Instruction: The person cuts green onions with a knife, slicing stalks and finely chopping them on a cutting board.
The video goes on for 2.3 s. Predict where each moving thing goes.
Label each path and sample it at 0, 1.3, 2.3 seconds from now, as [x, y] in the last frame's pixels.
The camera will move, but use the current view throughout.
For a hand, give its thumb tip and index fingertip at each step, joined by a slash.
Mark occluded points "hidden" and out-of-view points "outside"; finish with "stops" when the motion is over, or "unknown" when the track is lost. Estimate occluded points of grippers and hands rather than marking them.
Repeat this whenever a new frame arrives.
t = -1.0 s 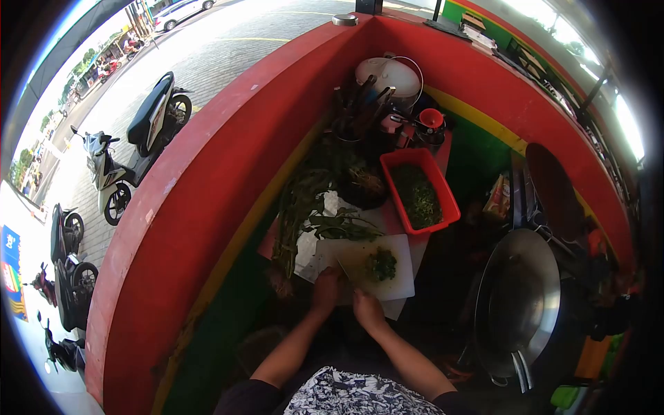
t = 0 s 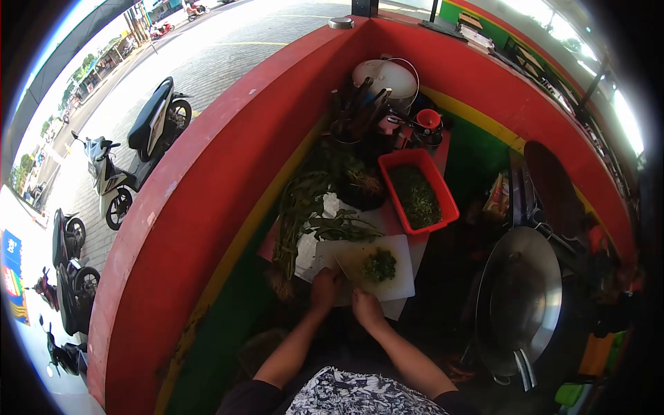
kitchen knife: [348, 279] [358, 290] [348, 285]
right hand: [352, 291]/[353, 287] [367, 311]/[369, 304] [357, 304]/[359, 297]

